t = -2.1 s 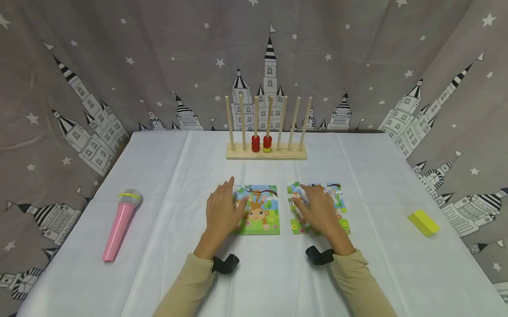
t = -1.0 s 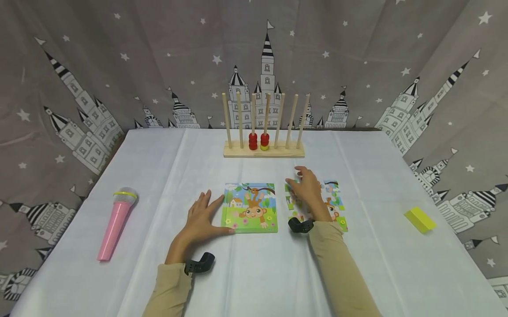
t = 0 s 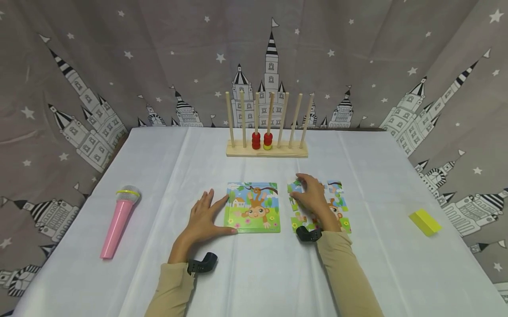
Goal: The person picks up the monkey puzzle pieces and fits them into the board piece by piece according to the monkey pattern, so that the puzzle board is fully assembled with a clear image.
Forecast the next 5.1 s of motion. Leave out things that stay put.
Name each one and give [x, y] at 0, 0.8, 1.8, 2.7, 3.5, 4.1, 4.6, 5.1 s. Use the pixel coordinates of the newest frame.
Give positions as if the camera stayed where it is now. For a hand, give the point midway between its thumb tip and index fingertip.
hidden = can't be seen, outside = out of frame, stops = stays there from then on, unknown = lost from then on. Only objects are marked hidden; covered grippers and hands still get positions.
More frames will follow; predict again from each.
blue corner puzzle piece with green leaves: [295, 187] [295, 188] [244, 192] [237, 189] stops
right hand: [284, 184] [281, 187] [232, 194] [227, 189] [225, 190] [226, 189] [226, 188] [239, 181]

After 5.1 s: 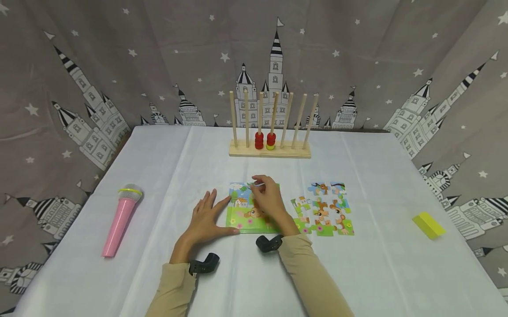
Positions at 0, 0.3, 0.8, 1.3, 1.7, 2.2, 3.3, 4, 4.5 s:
puzzle piece with monkey tail and branch: [320, 188] [320, 188] [320, 188] [320, 188] [320, 188] [320, 188] [315, 185] [293, 186] [262, 192]
right hand: [242, 181] [272, 178] [317, 179] [313, 183] [311, 184] [310, 185] [308, 183] [286, 186] [257, 189]

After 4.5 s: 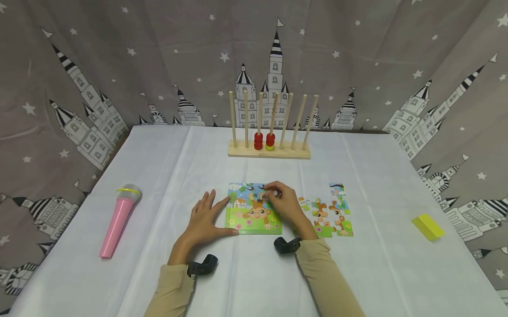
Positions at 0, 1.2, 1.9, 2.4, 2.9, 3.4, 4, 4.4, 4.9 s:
right hand: [256, 190] [243, 189] [241, 191] [229, 206] unknown

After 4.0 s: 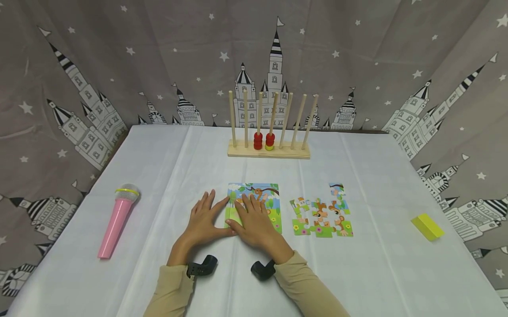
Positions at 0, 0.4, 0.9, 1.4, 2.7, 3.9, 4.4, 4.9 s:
blue corner puzzle piece with branch tip: [337, 189] [337, 189] [337, 189] [337, 189] [338, 187] [337, 187] [326, 186] [289, 188]
right hand: [222, 210] [228, 203] [274, 182] [329, 179] [327, 183] [323, 186] [311, 183] [278, 184]

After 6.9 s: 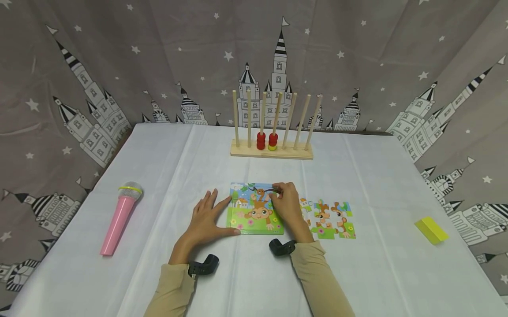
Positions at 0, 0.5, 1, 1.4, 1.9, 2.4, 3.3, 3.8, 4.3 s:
right hand: [262, 189] [261, 189] [244, 205] [242, 209] unknown

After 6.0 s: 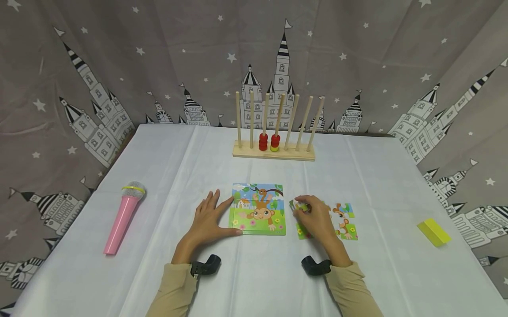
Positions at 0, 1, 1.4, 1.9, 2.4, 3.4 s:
green puzzle piece with little house: [299, 206] [255, 208] [246, 203] [243, 205] stops
right hand: [285, 205] [242, 207] [233, 201] [233, 203] [235, 203] [224, 220]

